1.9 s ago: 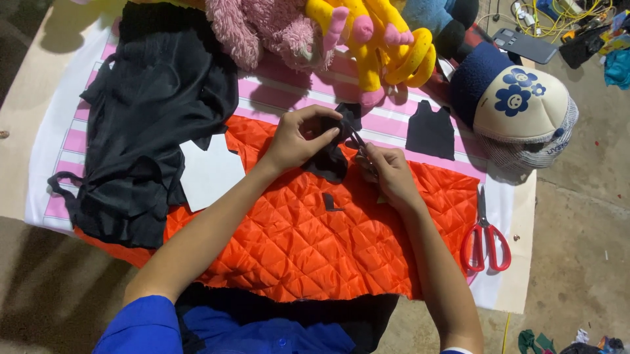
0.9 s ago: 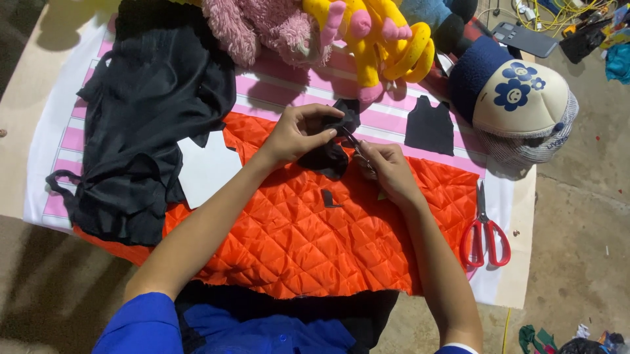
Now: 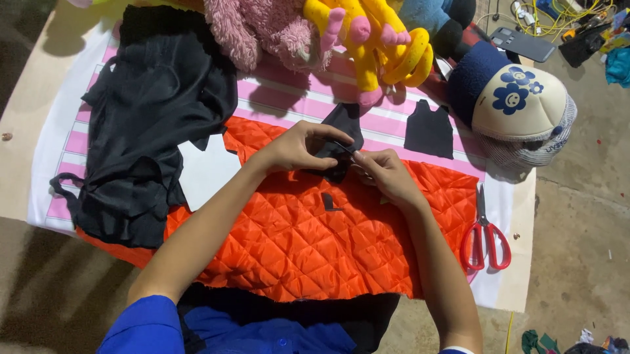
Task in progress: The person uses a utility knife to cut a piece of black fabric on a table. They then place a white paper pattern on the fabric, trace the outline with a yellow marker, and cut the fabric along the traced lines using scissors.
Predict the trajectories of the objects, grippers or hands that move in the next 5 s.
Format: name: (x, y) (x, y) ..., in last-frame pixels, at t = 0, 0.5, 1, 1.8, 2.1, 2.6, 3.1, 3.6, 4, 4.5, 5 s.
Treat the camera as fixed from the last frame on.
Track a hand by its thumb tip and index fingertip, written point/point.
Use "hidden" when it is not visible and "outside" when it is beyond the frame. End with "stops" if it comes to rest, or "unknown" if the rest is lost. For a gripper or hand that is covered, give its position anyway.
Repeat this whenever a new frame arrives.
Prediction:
left hand: (335, 167)/(352, 139) (336, 164)/(352, 135) (335, 163)/(351, 134) (335, 162)/(352, 131) (334, 143)/(345, 118) (331, 135)/(340, 108) (336, 141)/(346, 114) (341, 138)/(347, 116) (338, 143)/(346, 114) (336, 157)/(351, 127) (335, 159)/(350, 129)
right hand: (353, 154)/(355, 177) (357, 156)/(364, 181) (358, 156)/(366, 181) (358, 155)/(365, 181) (360, 152)/(364, 177) (364, 150)/(365, 171) (359, 149)/(361, 171) (359, 150)/(356, 166) (359, 151)/(355, 168) (359, 156)/(350, 173) (357, 157)/(345, 169)

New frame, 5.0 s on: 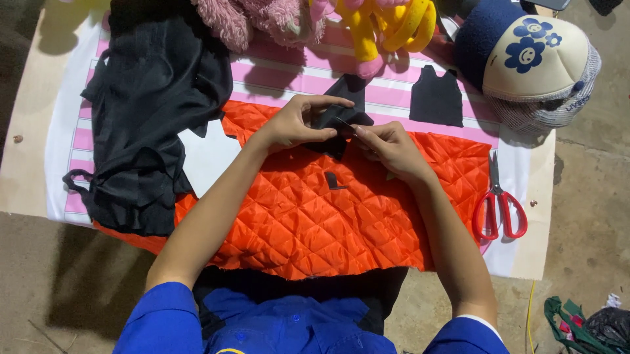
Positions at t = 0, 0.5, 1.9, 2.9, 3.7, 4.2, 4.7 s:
small black fabric piece: (338, 126) (338, 127) (338, 128) (330, 120) (327, 121) (327, 117) (327, 115)
small metal thread snips: (356, 131) (355, 131) (355, 131) (366, 116) (360, 123) stops
left hand: (335, 134)/(349, 101) (335, 136)/(351, 100) (337, 139)/(355, 97) (339, 130)/(336, 85) (329, 106)/(339, 96) (331, 100)/(337, 88) (336, 116)/(341, 98)
right hand: (357, 130)/(345, 144) (356, 131)/(349, 149) (356, 131)/(352, 153) (368, 117)/(358, 131) (363, 121)/(353, 133) (363, 125)/(349, 121) (362, 123)/(352, 137)

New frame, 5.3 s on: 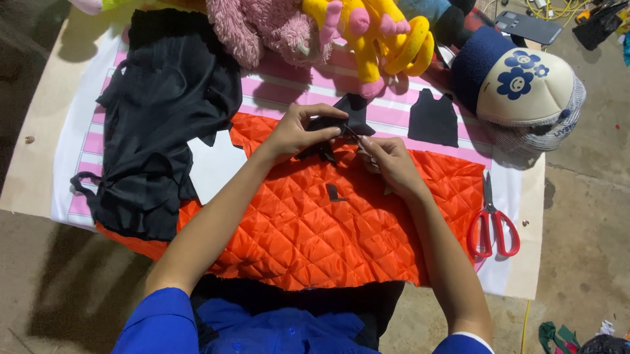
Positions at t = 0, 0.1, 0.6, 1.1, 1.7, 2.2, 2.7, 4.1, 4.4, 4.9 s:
small black fabric piece: (330, 130) (330, 129) (334, 134) (334, 133) (334, 134) (334, 135) (333, 132) (345, 136) (344, 138) (344, 141)
small metal thread snips: (360, 144) (360, 144) (358, 143) (357, 143) (356, 143) (356, 144) (356, 141) (379, 132) (376, 133) (373, 132)
left hand: (339, 132)/(345, 112) (339, 130)/(343, 111) (341, 141)/(348, 118) (340, 142)/(348, 119) (339, 142)/(348, 121) (339, 142)/(349, 121) (337, 135)/(346, 114) (342, 139)/(345, 124) (337, 141)/(347, 135) (342, 139)/(352, 129)
right hand: (362, 140)/(356, 154) (363, 141)/(355, 153) (361, 143)/(348, 145) (361, 145)/(348, 139) (359, 145)/(346, 139) (359, 146)/(347, 139) (361, 143)/(349, 136) (367, 136)/(364, 138) (365, 140)/(362, 138) (362, 137)/(358, 132)

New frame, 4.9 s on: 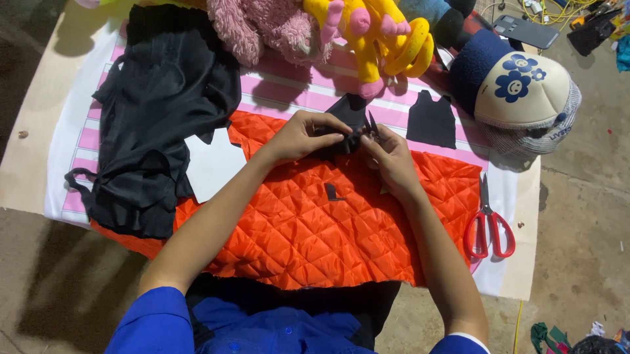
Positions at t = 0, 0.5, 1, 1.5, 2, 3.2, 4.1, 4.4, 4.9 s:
small black fabric piece: (344, 141) (334, 131) stops
small metal thread snips: (373, 132) (360, 142) stops
left hand: (342, 139)/(352, 129) (338, 126)/(342, 105) (341, 137)/(347, 114) (342, 138)/(348, 114) (340, 138)/(349, 115) (341, 132)/(346, 106) (345, 137)/(350, 107) stops
right hand: (362, 137)/(357, 132) (363, 136)/(352, 136) (362, 139)/(353, 150) (360, 141)/(357, 162) (358, 143)/(354, 161) (361, 139)/(354, 156) (361, 140)/(362, 164) (359, 140)/(360, 163) (360, 139)/(354, 158)

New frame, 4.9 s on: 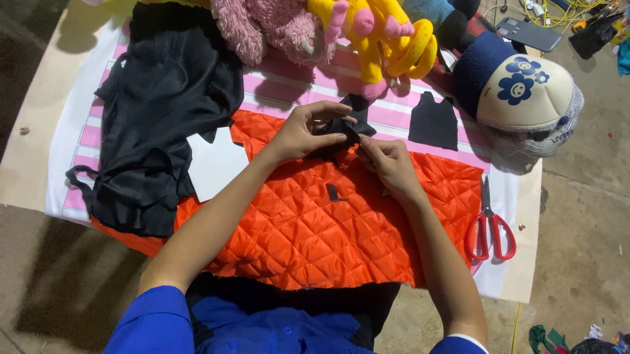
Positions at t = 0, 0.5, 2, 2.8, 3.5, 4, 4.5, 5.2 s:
small black fabric piece: (339, 132) (339, 134) (339, 138) (336, 131) (336, 140) (347, 141) stops
small metal thread snips: (361, 143) (363, 143) (362, 142) (372, 142) (365, 159) (361, 170) stops
left hand: (347, 140)/(352, 107) (347, 141)/(353, 107) (348, 146)/(355, 117) (346, 130)/(346, 105) (342, 134)/(339, 122) (340, 119)/(343, 113) (332, 116)/(337, 110) (328, 116)/(345, 101)
right hand: (362, 140)/(356, 159) (363, 139)/(362, 161) (364, 140)/(354, 154) (375, 129)/(365, 147) (342, 155)/(353, 122) (373, 135)/(366, 136) (391, 126)/(364, 130) (368, 136)/(365, 133)

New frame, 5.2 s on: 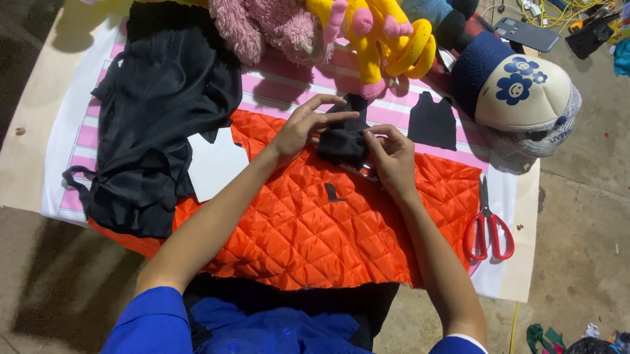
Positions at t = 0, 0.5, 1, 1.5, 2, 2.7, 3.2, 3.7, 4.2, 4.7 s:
small black fabric piece: (343, 141) (342, 133) (345, 134) (348, 141) (354, 152) (439, 192) (450, 170) (445, 144) (437, 130) (434, 123)
left hand: (327, 116)/(344, 101) (330, 113)/(329, 82) (341, 135)/(348, 98) (352, 141)/(358, 113) (366, 136)/(373, 129) (432, 178)/(445, 169) (439, 150)/(451, 143) (442, 117)/(452, 111) (430, 103)/(436, 102) (432, 101)/(442, 89)
right hand: (367, 136)/(364, 133) (361, 140)/(368, 128) (376, 135)/(370, 122) (365, 135)/(373, 124) (390, 139)/(392, 121) (456, 192)/(450, 183) (472, 165)/(470, 154) (468, 128)/(470, 122) (458, 112)/(460, 108) (452, 104)/(460, 98)

